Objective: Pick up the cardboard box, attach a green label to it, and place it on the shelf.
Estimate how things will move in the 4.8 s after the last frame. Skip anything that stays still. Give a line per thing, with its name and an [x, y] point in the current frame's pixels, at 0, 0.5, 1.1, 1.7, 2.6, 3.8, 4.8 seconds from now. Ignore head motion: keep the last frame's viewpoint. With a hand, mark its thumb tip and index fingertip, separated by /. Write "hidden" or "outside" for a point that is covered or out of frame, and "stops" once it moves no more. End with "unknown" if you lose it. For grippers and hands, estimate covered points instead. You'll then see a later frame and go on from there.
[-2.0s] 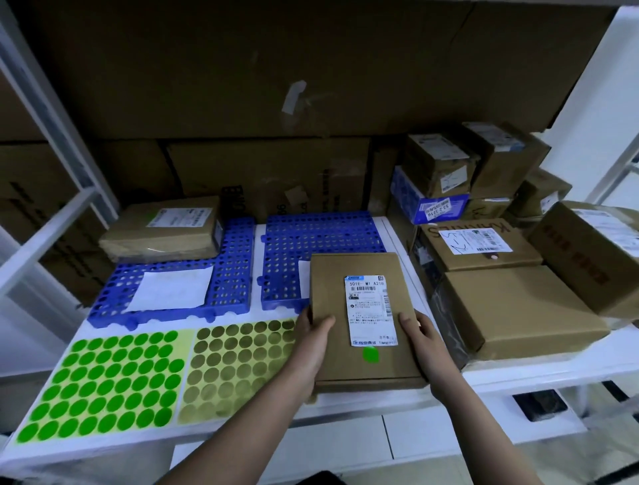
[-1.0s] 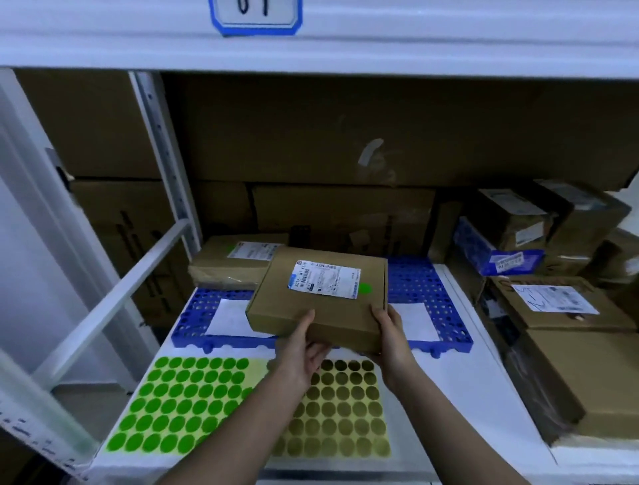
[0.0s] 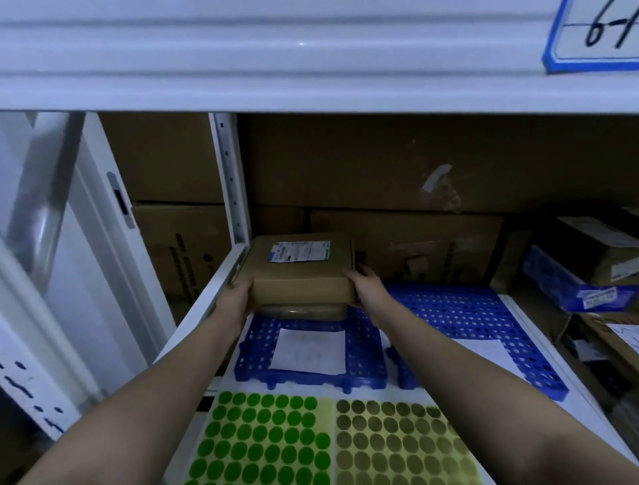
left hand: [253, 277]/[246, 278] [260, 274]/[250, 275] [265, 285]/[252, 277] [264, 288]/[251, 281] [304, 282]/[300, 281] [618, 358]/[567, 347] outside/[623, 417]
right hand: [344, 265]/[353, 263] [343, 270]/[351, 268] [345, 273]/[352, 265] [344, 275]/[351, 275] [387, 270]/[379, 272] outside outside

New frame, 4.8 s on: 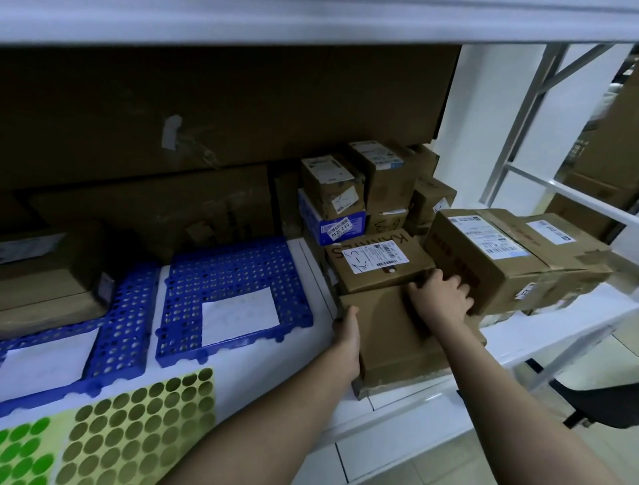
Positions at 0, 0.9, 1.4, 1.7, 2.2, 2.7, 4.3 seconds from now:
thick taped cardboard box: [407, 335] [307, 290] [229, 290] [192, 283] [172, 274] [192, 270] [151, 299]
left hand: [360, 305]/[358, 321] [230, 267]/[254, 289] [126, 281]/[103, 250] [111, 325]/[29, 238] [134, 339]/[103, 288] [137, 320]/[125, 262] outside/[60, 274]
right hand: [413, 281]/[435, 275] [308, 237]/[335, 214] [228, 234]/[260, 220] [210, 245]/[217, 250] [164, 238]/[193, 255] [177, 233]/[183, 251] [153, 270]/[153, 250]

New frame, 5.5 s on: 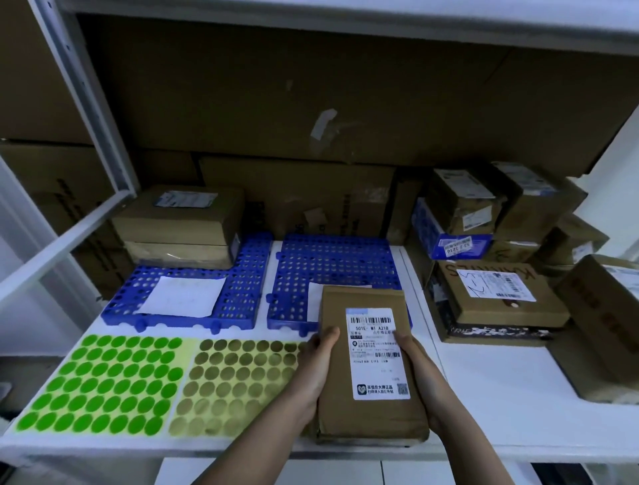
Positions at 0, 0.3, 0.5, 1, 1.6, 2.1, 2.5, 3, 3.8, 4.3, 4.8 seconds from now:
sheet of green dot stickers: [108, 385] [108, 385] [108, 385] [108, 385] [108, 385] [108, 385] [108, 385] [103, 386] [109, 364] [97, 351] [93, 357]
round green sticker: hidden hidden hidden hidden hidden hidden hidden hidden [163, 333] [156, 332] [151, 348]
left hand: [340, 322]/[337, 333] [344, 323]/[336, 329] [338, 327]/[332, 329] [286, 316]/[290, 307] [167, 346]/[174, 336] [170, 373]/[169, 333] [170, 373]/[168, 330] [166, 369]/[162, 327] [151, 296]/[158, 296] [152, 291]/[163, 293] [152, 304]/[168, 300]
right hand: [394, 329]/[381, 330] [392, 324]/[378, 328] [390, 325]/[388, 326] [370, 288]/[365, 275] [201, 345]/[196, 344] [182, 356]/[203, 328] [187, 350]/[199, 328] [167, 360]/[175, 354] [164, 328]/[168, 316] [154, 332]/[151, 320] [154, 340]/[150, 340]

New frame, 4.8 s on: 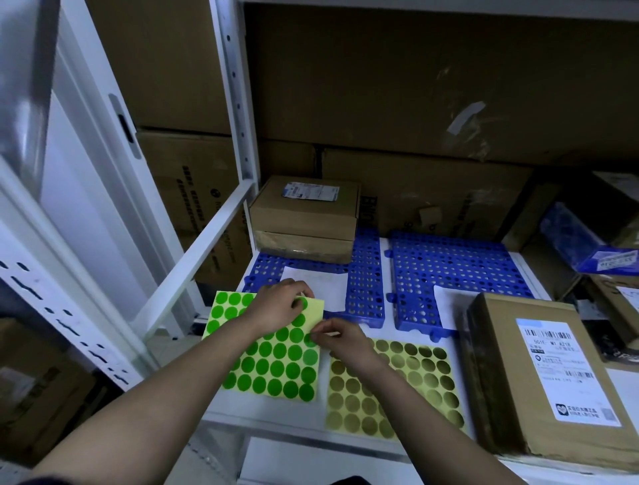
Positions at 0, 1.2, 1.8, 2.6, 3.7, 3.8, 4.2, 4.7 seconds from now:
sheet of green dot stickers: [264, 344] [246, 362] [245, 363] [257, 367] [264, 368] stops
round green sticker: [310, 340] [316, 351] [331, 340] [373, 339] [575, 416] [580, 421] [560, 424] [556, 428]
left hand: [302, 296]/[312, 293] [301, 336]/[304, 324] [314, 358]/[302, 324] [335, 350]/[316, 323] [527, 395]/[558, 375] [530, 398]/[561, 374] [525, 395]/[559, 371] [549, 412]/[559, 368]
right hand: [310, 333]/[311, 332] [317, 349]/[319, 343] [335, 333]/[333, 335] [376, 334]/[376, 332] [567, 405]/[575, 413] [567, 411]/[570, 418] [551, 405]/[562, 411] [546, 417]/[562, 412]

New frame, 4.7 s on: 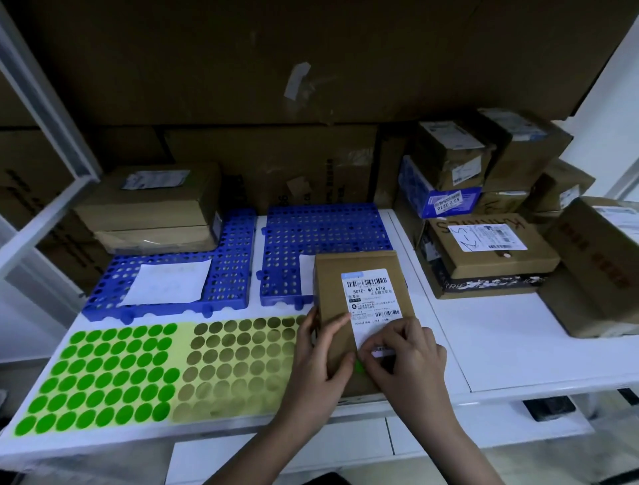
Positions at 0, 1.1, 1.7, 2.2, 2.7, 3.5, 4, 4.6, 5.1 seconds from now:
thick taped cardboard box: [364, 323] [366, 324] [372, 316] [301, 262] [237, 239] [160, 261] [141, 256] [150, 263] [153, 264]
round green sticker: [359, 366] [360, 362] [361, 355] [276, 290] [181, 232] [79, 236] [65, 231] [78, 237] [79, 237]
left hand: [353, 353]/[356, 312] [336, 351]/[334, 307] [341, 304]/[327, 285] [257, 249]/[252, 239] [150, 245]/[178, 258] [59, 236]/[97, 257] [46, 242]/[74, 254] [55, 251]/[85, 259] [59, 246]/[94, 258]
right hand: [358, 358]/[365, 350] [393, 333]/[394, 304] [408, 306]/[381, 311] [317, 247]/[308, 262] [227, 234]/[243, 253] [191, 248]/[199, 263] [164, 246]/[170, 263] [168, 250]/[170, 270] [168, 247]/[169, 272]

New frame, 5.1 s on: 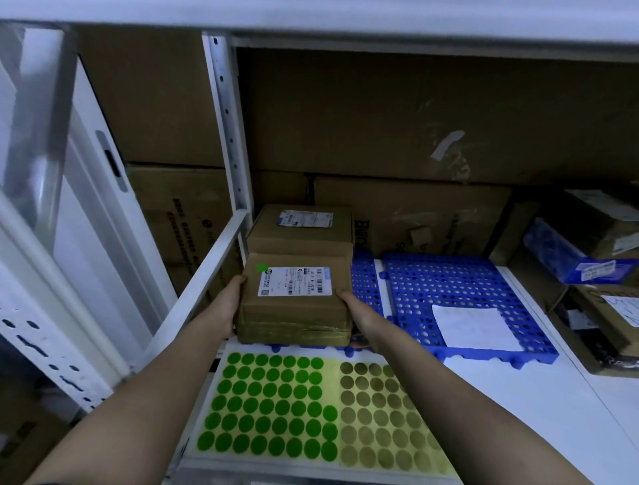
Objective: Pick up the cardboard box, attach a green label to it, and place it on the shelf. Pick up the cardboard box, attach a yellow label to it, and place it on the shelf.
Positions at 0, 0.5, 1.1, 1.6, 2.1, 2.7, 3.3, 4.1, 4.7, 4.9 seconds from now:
thick taped cardboard box: [295, 297] [295, 297] [295, 297] [273, 297] stops
lettered cardboard box with black stripe: [609, 327] [609, 327] [609, 327] [609, 327] [609, 327] [567, 328] [564, 321] [513, 304] [453, 295] [444, 287]
left hand: [245, 274]/[267, 287] [247, 274]/[268, 284] [257, 257]/[246, 245] [394, 253]/[402, 253] [532, 291]/[496, 281] outside/[610, 316] outside [571, 305]/[586, 311] [483, 296]/[489, 312] [474, 293]/[480, 310]
right hand: [342, 287]/[333, 309] [340, 289]/[340, 302] [347, 277]/[347, 293] [447, 277]/[435, 282] [599, 286]/[592, 284] outside outside outside [597, 259]/[599, 242] [583, 249]/[582, 234]

